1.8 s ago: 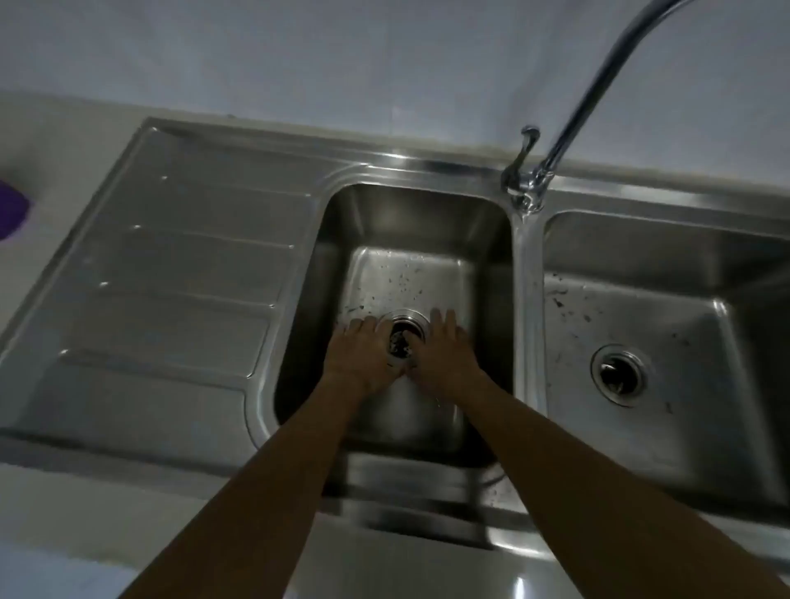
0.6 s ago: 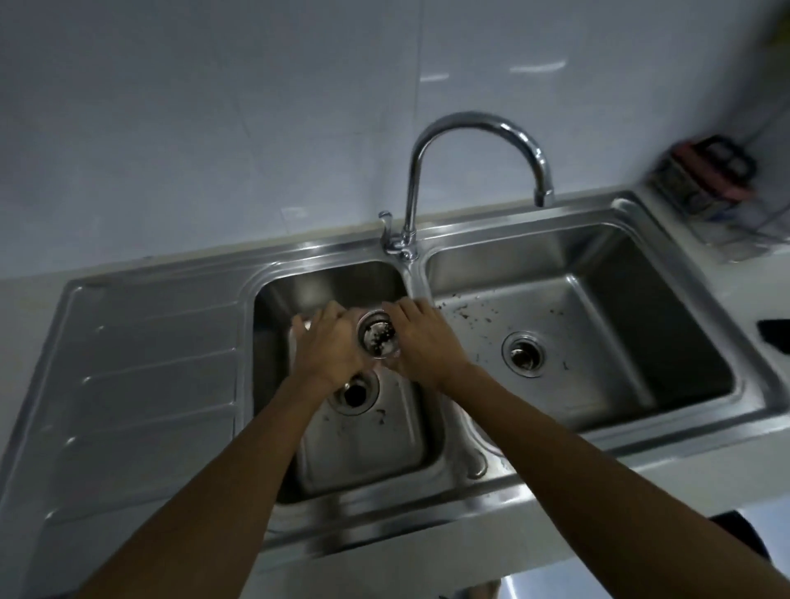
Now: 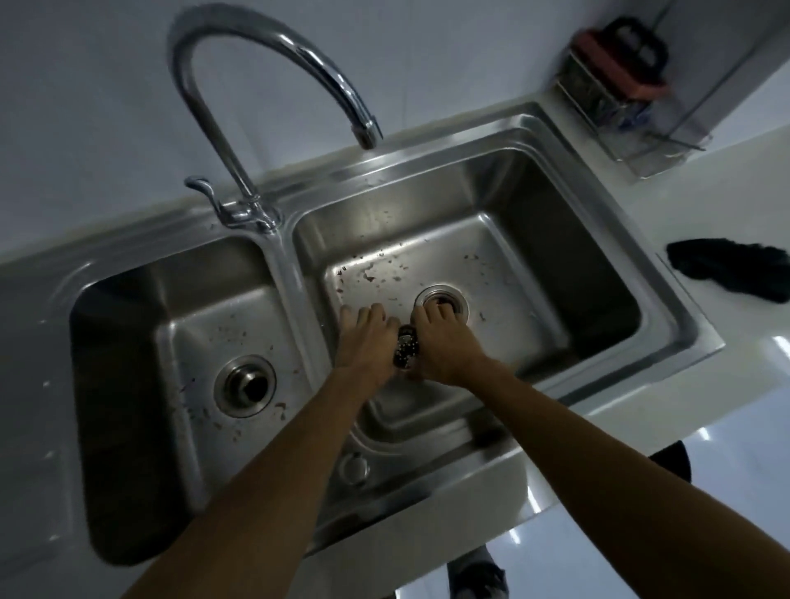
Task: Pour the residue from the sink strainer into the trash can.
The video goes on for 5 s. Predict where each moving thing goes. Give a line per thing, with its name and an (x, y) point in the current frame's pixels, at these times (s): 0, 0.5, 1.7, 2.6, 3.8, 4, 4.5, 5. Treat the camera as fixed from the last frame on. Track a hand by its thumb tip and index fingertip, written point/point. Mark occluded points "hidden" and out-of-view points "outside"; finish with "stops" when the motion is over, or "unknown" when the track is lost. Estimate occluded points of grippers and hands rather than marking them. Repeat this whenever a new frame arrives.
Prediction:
perforated metal sink strainer: (441, 304) (441, 304) (474, 326) (478, 336) (494, 333) stops
thin red stick: hidden hidden (675, 139) (675, 139) (675, 139) (675, 139) (681, 144) (553, 201)
left hand: (408, 363)/(394, 326) (424, 371)/(395, 316) (481, 338)/(456, 305) (488, 356)/(458, 319) (625, 237)/(599, 154) (661, 225)/(638, 139) (638, 233)/(613, 162) (468, 303)/(441, 243)
right hand: (403, 373)/(416, 317) (418, 366)/(414, 313) (477, 340)/(481, 302) (480, 358)/(483, 313) (642, 174)/(640, 155) (695, 155)/(707, 111) (699, 145)/(692, 130) (577, 203)/(563, 191)

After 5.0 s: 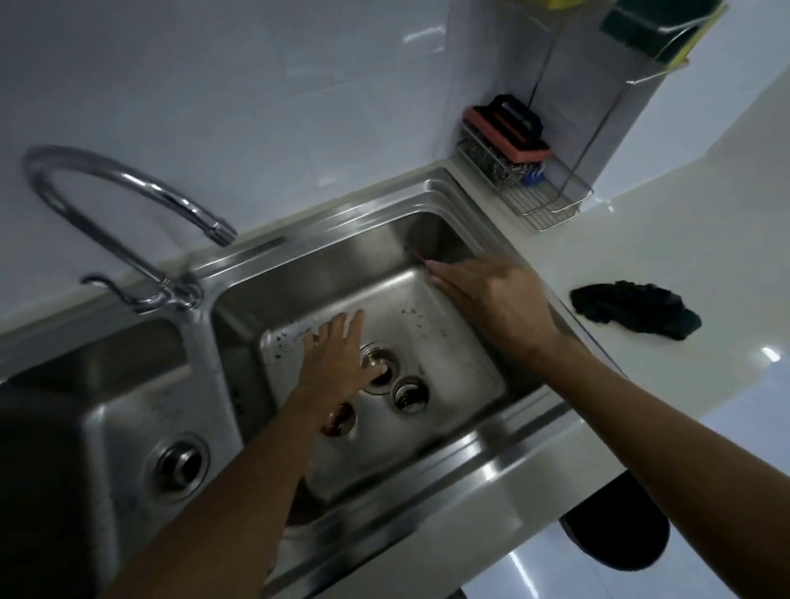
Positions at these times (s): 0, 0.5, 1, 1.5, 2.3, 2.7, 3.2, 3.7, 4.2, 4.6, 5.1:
perforated metal sink strainer: (338, 419) (340, 418) (521, 364) outside (652, 514) (643, 510) (644, 503) (639, 503) (647, 504) (636, 501) (632, 505)
thin red stick: (434, 268) (364, 378) (569, 382) outside (663, 528) (658, 533) (661, 531) (655, 535) (661, 531) (649, 529) (647, 530)
left hand: (386, 365)/(358, 308) (346, 442)/(334, 392) (529, 396)/(514, 330) outside (648, 535)/(644, 493) (637, 529)/(640, 489) (637, 523)/(640, 487) (636, 518)/(636, 487) (640, 519)/(648, 489) (639, 516)/(631, 488) (637, 519)/(628, 490)
right hand: (439, 275)/(435, 262) (358, 384)/(359, 375) (583, 389)/(567, 378) outside (674, 528)/(668, 521) (669, 531)/(661, 524) (665, 526)/(659, 521) (665, 531)/(657, 526) (667, 525)/(659, 520) (654, 522)/(646, 516) (652, 524)/(644, 519)

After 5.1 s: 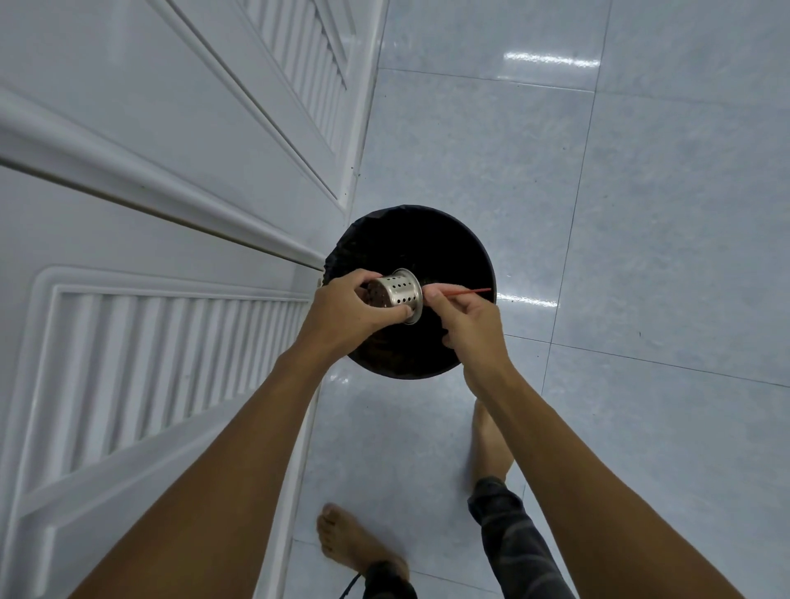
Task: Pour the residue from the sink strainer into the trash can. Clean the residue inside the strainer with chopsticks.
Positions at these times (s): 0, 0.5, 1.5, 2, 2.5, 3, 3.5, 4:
perforated metal sink strainer: (395, 295) (384, 298) hidden outside outside outside outside hidden
perforated metal sink strainer: outside outside outside outside outside outside hidden (415, 218)
thin red stick: (447, 293) (460, 295) hidden hidden hidden hidden hidden (499, 240)
right hand: (434, 291)/(426, 290) (458, 287)/(450, 289) unknown

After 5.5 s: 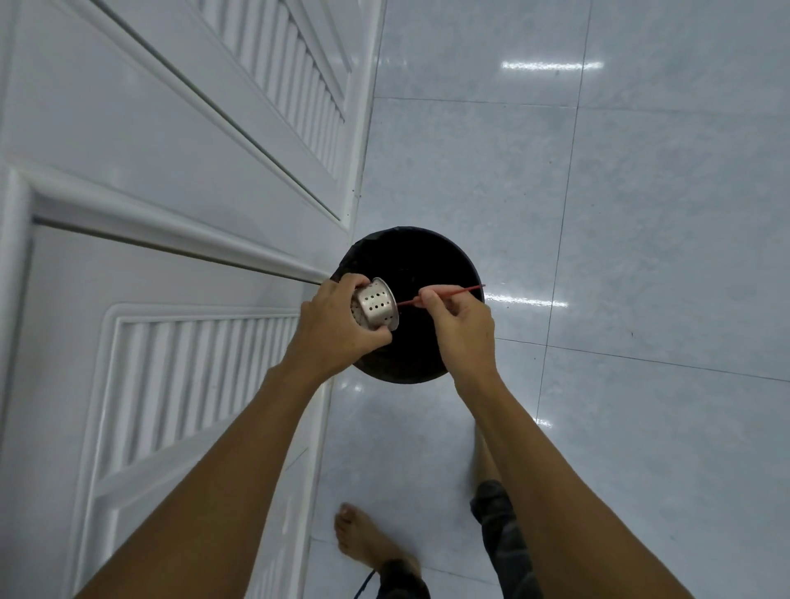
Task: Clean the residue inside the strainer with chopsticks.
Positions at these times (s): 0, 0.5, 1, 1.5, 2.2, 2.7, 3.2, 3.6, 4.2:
perforated metal sink strainer: (375, 305) (393, 293) (387, 293) (394, 298) (397, 298) (376, 319) (265, 171) hidden outside
thin red stick: (438, 295) (446, 300) (444, 301) (458, 296) (448, 304) (450, 306) (526, 140) hidden hidden
left hand: (391, 333)/(369, 285) (404, 322)/(391, 268) (400, 316)/(384, 271) (410, 317)/(389, 277) (411, 321)/(390, 280) (399, 345)/(366, 300) (330, 229)/(174, 132) unknown
right hand: (427, 290)/(421, 292) (435, 296)/(425, 297) (429, 299)/(421, 298) (449, 292)/(439, 288) (433, 301)/(425, 297) (448, 301)/(444, 296) (537, 123)/(516, 99) unknown

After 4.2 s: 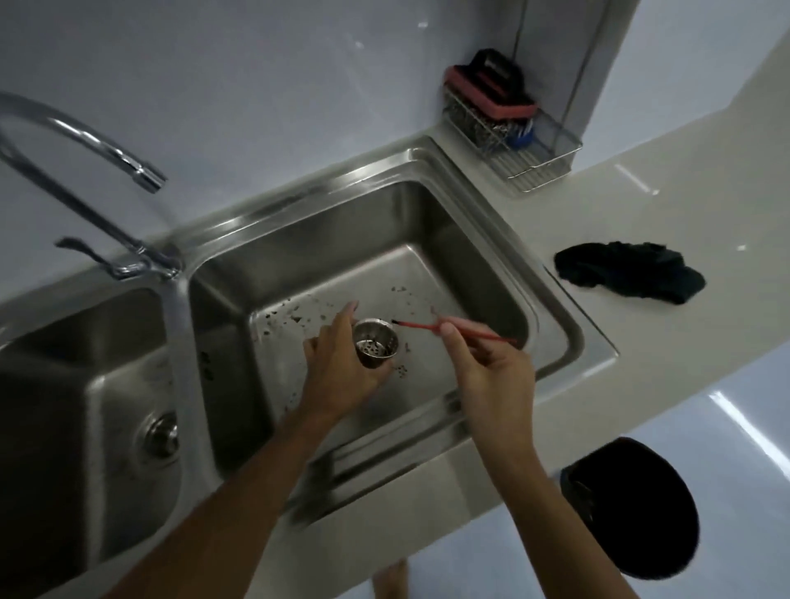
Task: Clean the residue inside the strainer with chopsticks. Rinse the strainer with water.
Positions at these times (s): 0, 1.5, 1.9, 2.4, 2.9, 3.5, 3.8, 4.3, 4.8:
perforated metal sink strainer: (374, 342) (384, 363) (384, 363) (384, 363) (384, 363) (384, 363) (384, 363) (384, 363) (366, 355)
thin red stick: (454, 330) (491, 205) (547, 126) (522, 152) (522, 152) hidden hidden hidden hidden
left hand: (398, 360)/(355, 302) (461, 239)/(429, 205) (518, 162)/(481, 142) (503, 171)/(469, 148) (448, 201)/(411, 169) (67, 311)/(18, 272) (96, 285)/(48, 238) (101, 270)/(54, 231) (190, 289)/(161, 251)
right hand: (448, 331)/(441, 321) (479, 196)/(483, 171) (548, 121)/(548, 104) (498, 161)/(527, 131) (462, 185)/(518, 97) (151, 257)/(149, 257) (143, 258)/(153, 256) (146, 261)/(146, 257) (305, 349)/(319, 332)

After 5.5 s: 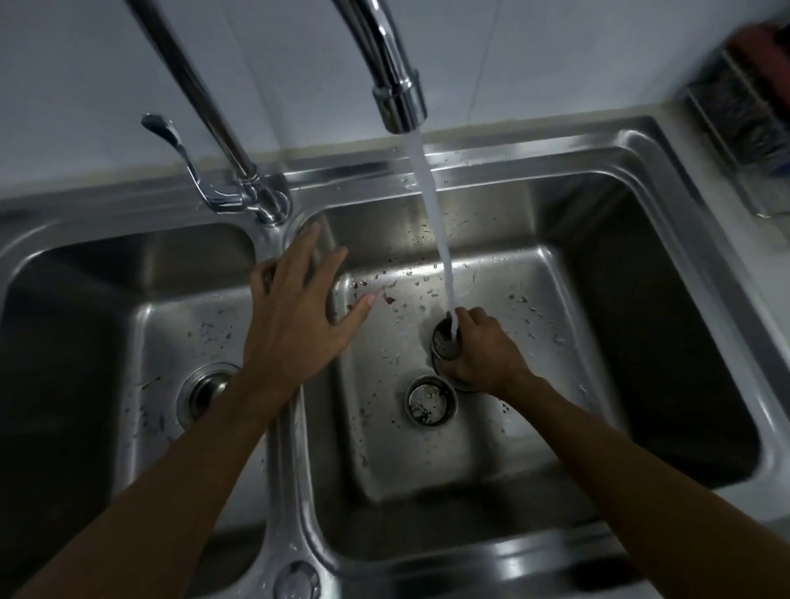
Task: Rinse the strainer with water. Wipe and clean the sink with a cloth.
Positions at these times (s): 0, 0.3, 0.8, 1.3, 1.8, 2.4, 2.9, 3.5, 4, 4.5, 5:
perforated metal sink strainer: (430, 401) (430, 401) (430, 401) (430, 401) (437, 367) (462, 340) (476, 329) (435, 429) (418, 441) (418, 441) hidden
perforated metal sink strainer: (451, 338) (453, 340) (466, 339) (496, 406) (499, 410) (504, 417) stops
chrome faucet lever: (183, 156) (183, 156) (183, 156) (183, 156) (183, 156) (183, 156) (183, 156) (183, 156) (183, 156) (183, 175) (197, 183)
left hand: (371, 297)/(338, 248) (370, 298)/(337, 249) (370, 299)/(340, 251) (372, 299)/(340, 249) (372, 299)/(340, 251) (370, 300)/(339, 252) (371, 300)/(340, 252) (372, 301)/(341, 250) (360, 290)/(325, 232) (186, 144)/(162, 98) (220, 199)/(172, 141)
right hand: (436, 363)/(453, 317) (441, 360)/(460, 315) (468, 319)/(447, 345) (488, 430)/(506, 380) (427, 390)/(447, 340) (448, 362)/(471, 320) (476, 311)/(461, 334) (441, 465)/(440, 385) (375, 354)/(392, 317) (261, 214)/(250, 185) (252, 221)/(237, 197)

